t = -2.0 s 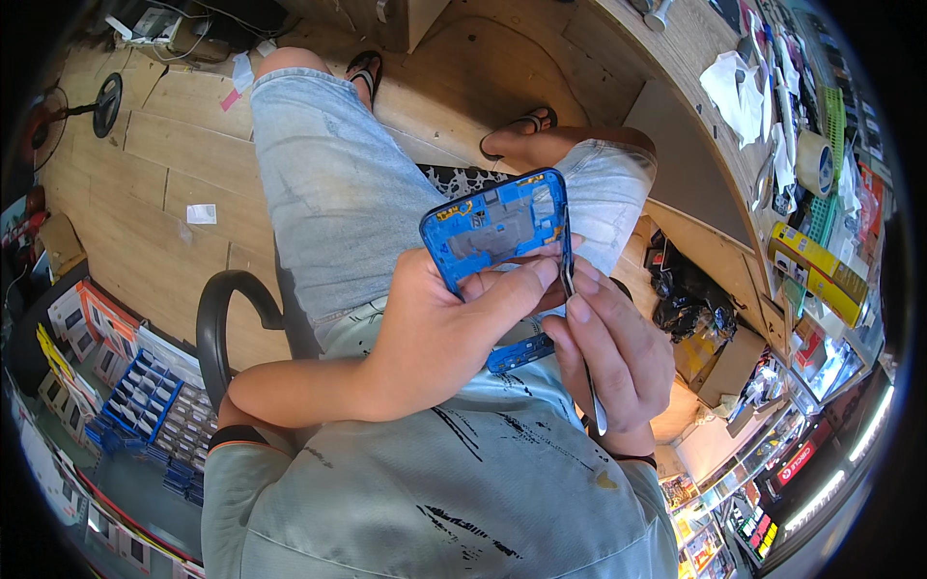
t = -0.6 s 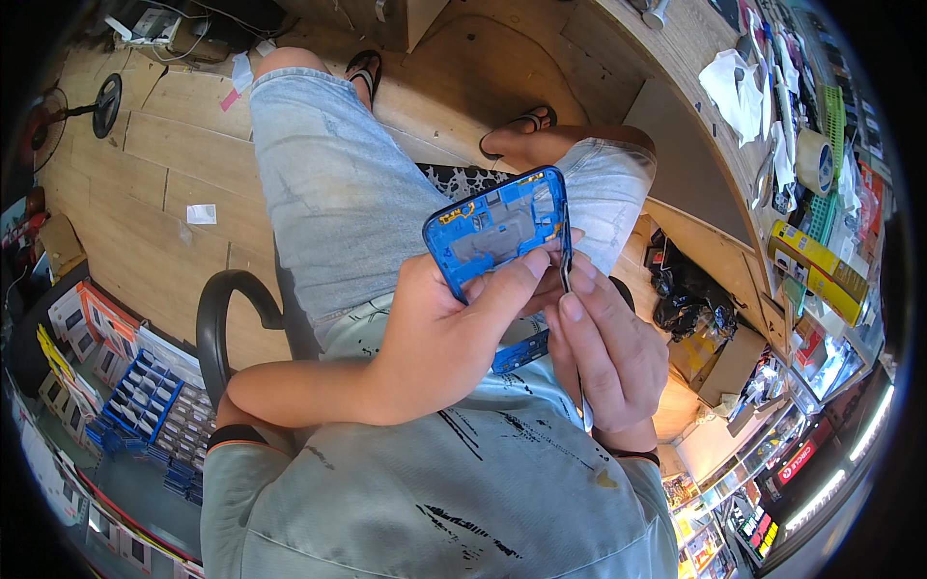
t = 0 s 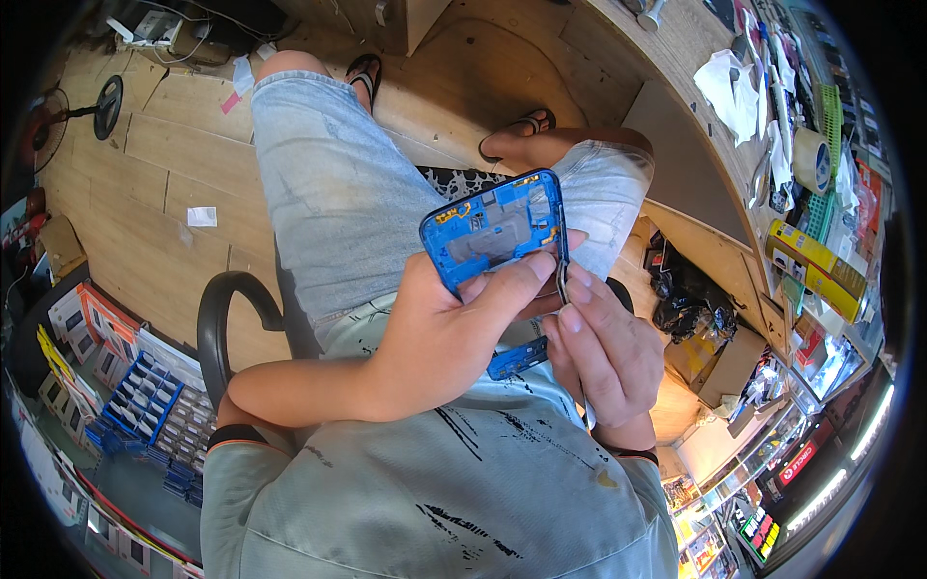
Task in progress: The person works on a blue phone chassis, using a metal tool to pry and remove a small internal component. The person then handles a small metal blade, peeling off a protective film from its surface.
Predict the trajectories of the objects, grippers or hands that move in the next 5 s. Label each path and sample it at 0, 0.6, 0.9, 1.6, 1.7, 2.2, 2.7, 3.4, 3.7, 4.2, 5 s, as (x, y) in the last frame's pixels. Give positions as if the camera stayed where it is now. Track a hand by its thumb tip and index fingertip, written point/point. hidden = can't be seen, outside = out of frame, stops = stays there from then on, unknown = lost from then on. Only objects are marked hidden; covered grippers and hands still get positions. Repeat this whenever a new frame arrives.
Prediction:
blue phone chassis: (507, 269) (504, 255) (492, 181) outside outside outside stops
curved metal tweezers: (565, 297) (696, 277) (740, 224) (759, 149) (760, 149) (780, 140) (774, 183) (770, 132) (696, 81) (706, 44) (706, 44)
tiny dark phone component: hidden (634, 233) (683, 177) (699, 96) (699, 96) (705, 90) (677, 106) (671, 107) (671, 115) (654, 147) (625, 188)
left hand: (534, 258)/(560, 233) (547, 229)/(567, 207) (554, 122)/(568, 122) unknown
right hand: (541, 323)/(563, 301) (695, 275)/(682, 240) (745, 217)/(718, 179) (746, 123)/(727, 107) (746, 124)/(727, 107) (749, 120)/(737, 102) (717, 168)/(727, 127) (732, 97)/(741, 66) (707, 73)/(705, 30) (657, 175)/(683, 134) (632, 209)/(650, 172)

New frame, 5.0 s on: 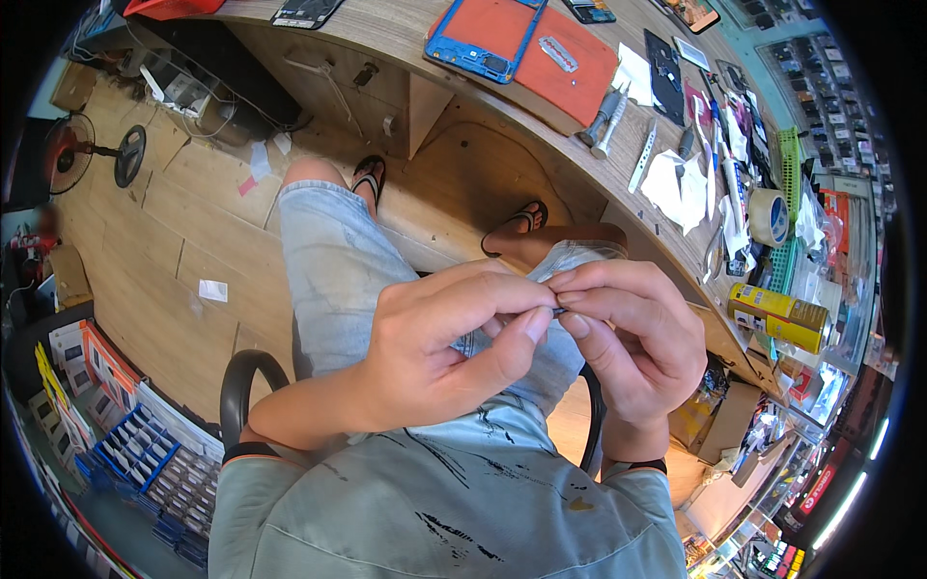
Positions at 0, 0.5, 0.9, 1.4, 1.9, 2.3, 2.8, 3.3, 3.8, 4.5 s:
tiny dark phone component: (558, 310) (542, 307) (524, 308) (516, 310) (524, 337) (523, 346) (532, 347) (538, 347) (541, 343) (547, 343)
double-edge razor blade: (559, 55) (559, 55) (555, 53) (592, 64) (613, 335) (598, 362) (578, 369) (564, 364) (563, 355) (567, 355)
left hand: (529, 314)/(544, 301) (513, 310)/(534, 298) (489, 313)/(515, 300) (480, 318)/(510, 307) (495, 347)/(521, 331) (494, 354)/(519, 338) (501, 355)/(522, 341) (506, 357)/(523, 337) (515, 351)/(529, 332) (524, 352)/(539, 333)
right hand: (565, 321)/(572, 299) (622, 133)/(631, 116) (558, 65)/(581, 63) (601, 73)/(599, 76) (598, 353)/(618, 325) (578, 368)/(601, 344) (578, 377)/(573, 359) (570, 369)/(559, 359) (569, 364)/(560, 349) (573, 367)/(566, 346)

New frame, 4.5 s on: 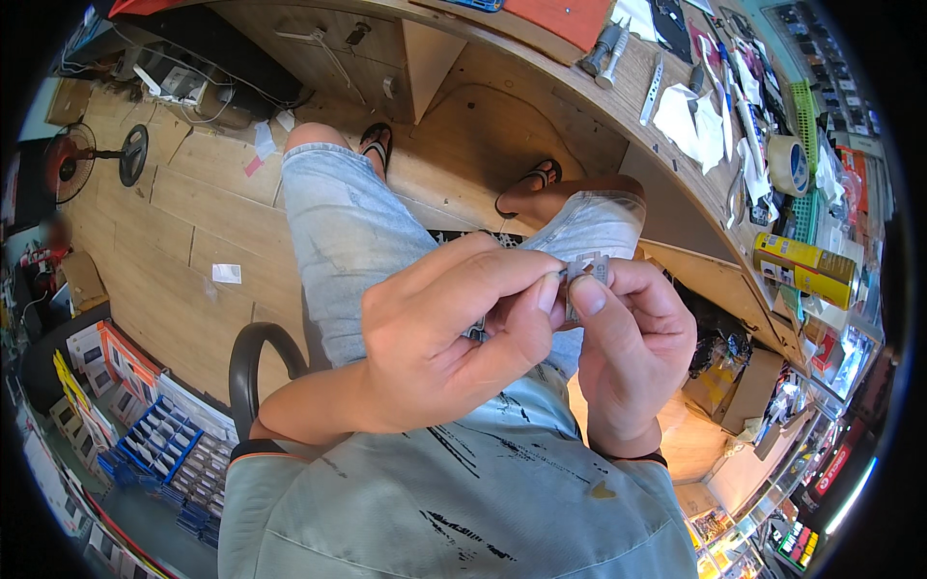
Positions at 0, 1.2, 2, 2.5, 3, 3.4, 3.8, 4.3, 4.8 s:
double-edge razor blade: (587, 284) (579, 288) (592, 264) (587, 267) (591, 262) stops
right hand: (595, 302)/(585, 277) (587, 301)/(575, 282) (595, 293)/(607, 265) (594, 299)/(600, 278) (599, 293)/(605, 259) (596, 292)/(606, 261) (592, 293)/(605, 263) (592, 295)/(608, 271) (589, 297)/(607, 272)

